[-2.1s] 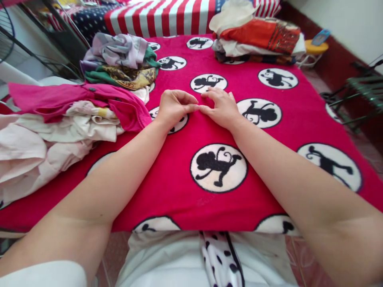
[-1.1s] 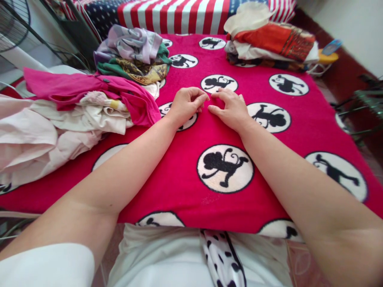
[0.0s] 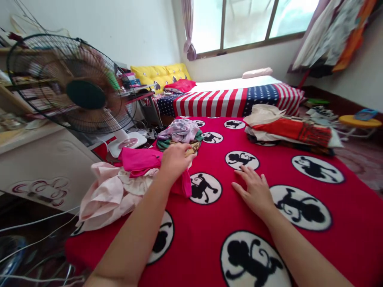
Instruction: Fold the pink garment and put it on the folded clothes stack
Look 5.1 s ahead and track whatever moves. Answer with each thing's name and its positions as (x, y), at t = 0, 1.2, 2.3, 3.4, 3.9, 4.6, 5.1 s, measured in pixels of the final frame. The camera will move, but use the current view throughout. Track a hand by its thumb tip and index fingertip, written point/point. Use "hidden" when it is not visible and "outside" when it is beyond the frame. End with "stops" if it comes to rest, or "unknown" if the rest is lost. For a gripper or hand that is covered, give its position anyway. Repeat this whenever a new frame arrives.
bright pink shirt: (153, 162) (215, 187) (226, 188) (200, 171) (313, 161) (267, 179) (255, 177)
left hand: (194, 156)/(192, 150) (210, 170)/(209, 160) (189, 153)/(194, 153) (201, 155)/(202, 155) (249, 146)/(246, 122) (232, 175)/(236, 173) (250, 215)/(260, 214)
right hand: (234, 182)/(234, 172) (265, 168)/(255, 170) (291, 165)/(287, 162) (237, 192)/(235, 193) unknown

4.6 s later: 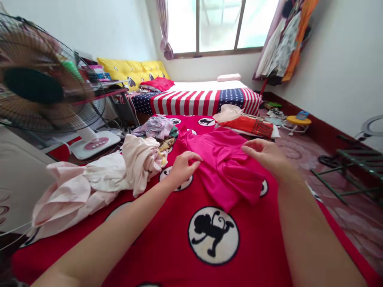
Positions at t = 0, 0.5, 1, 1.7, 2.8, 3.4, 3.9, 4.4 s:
bright pink shirt: (224, 162) (216, 161) (208, 169) (209, 166) (211, 164) (202, 176) (193, 205) (204, 195)
cream garment with yellow print: (130, 163) (130, 163) (130, 163) (126, 168) (121, 154) stops
left hand: (199, 162)/(202, 161) (212, 191)/(219, 190) (175, 174)/(182, 175) (158, 160)/(160, 150) (192, 196)/(209, 186) (142, 171)/(142, 175) (139, 172)/(151, 176) (214, 180)/(213, 167)
right hand: (240, 150)/(241, 150) (233, 163)/(234, 166) (229, 157)/(232, 158) (214, 174)/(218, 168) (229, 177)/(226, 168) (281, 208)/(279, 206) (264, 213)/(260, 210) (237, 151)/(242, 145)

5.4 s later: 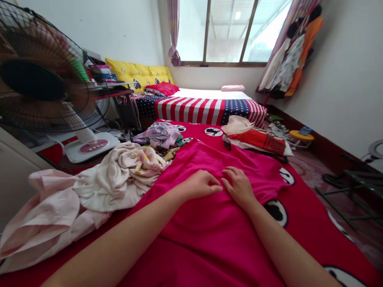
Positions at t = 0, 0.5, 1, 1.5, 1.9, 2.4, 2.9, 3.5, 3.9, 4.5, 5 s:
bright pink shirt: (209, 211) (209, 202) (214, 216) (216, 210) (214, 210) (210, 196) (212, 211) (215, 214) (217, 211) (219, 207) (216, 203)
left hand: (222, 189)/(221, 188) (200, 152)/(195, 138) (198, 197)/(217, 188) (201, 196)/(211, 192) (195, 179)/(202, 179) (190, 129)/(188, 127) (217, 204)/(220, 185) unknown
right hand: (223, 178)/(221, 174) (224, 177)/(222, 174) (241, 168)/(249, 163) (240, 154)/(242, 149) (245, 147)/(247, 150) (249, 147)/(252, 146) (272, 195)/(271, 191) (280, 253)/(270, 243) (280, 193)/(277, 190) (276, 163)/(276, 163) (219, 149)/(218, 143)

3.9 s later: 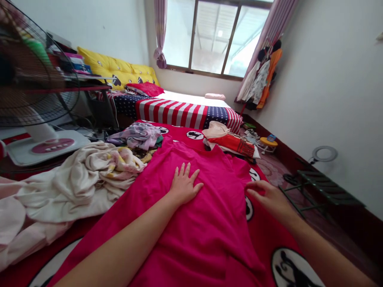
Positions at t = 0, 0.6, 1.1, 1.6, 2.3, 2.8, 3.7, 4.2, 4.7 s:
bright pink shirt: (194, 211) (198, 207) (195, 204) (193, 200) (189, 197) (194, 215) stops
right hand: (248, 190)/(246, 187) (247, 164)/(247, 164) (199, 151)/(199, 146) (190, 145)/(192, 142) (178, 144)/(180, 137) (223, 170)/(229, 162) (231, 214)/(231, 196) (227, 229)/(223, 223) (226, 180)/(236, 175)

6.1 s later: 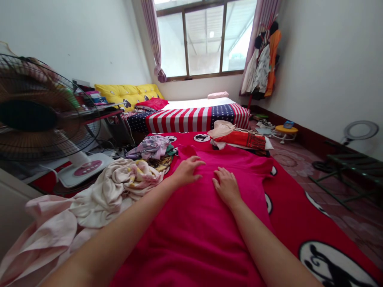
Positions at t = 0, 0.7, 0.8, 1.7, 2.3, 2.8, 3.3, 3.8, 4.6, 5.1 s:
bright pink shirt: (203, 215) (200, 222) (199, 220) (209, 208) (227, 219) (224, 232) (223, 225) (223, 226) (224, 222) (226, 222)
left hand: (196, 173)/(200, 162) (141, 225)/(142, 214) (137, 234)/(135, 229) (133, 259)/(140, 234) (171, 254)/(178, 234) outside/(178, 276) (154, 266)/(158, 243) outside (156, 253)/(162, 241) (156, 245)/(163, 238)
right hand: (214, 178)/(213, 172) (213, 178)/(214, 172) (213, 178)/(214, 172) (191, 153)/(194, 154) (214, 167)/(212, 162) (220, 242)/(214, 242) outside/(239, 269) outside (202, 267)/(193, 271) outside

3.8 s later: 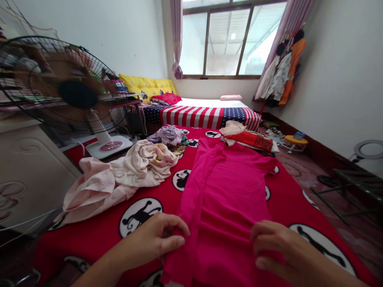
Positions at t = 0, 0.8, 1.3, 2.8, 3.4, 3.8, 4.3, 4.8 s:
bright pink shirt: (227, 203) (227, 200) (229, 200) (232, 189) (232, 187) (232, 181) (230, 176) (227, 178)
left hand: (187, 242)/(188, 240) (178, 206)/(180, 202) (176, 202)/(181, 200) (211, 166)/(210, 158) (214, 169)/(213, 159) stops
right hand: (252, 256)/(249, 257) (211, 221)/(203, 223) (209, 235)/(203, 240) (218, 217)/(217, 223) (221, 150)/(219, 148) (210, 151)/(209, 145) (204, 146)/(201, 144) (201, 139)/(201, 139)

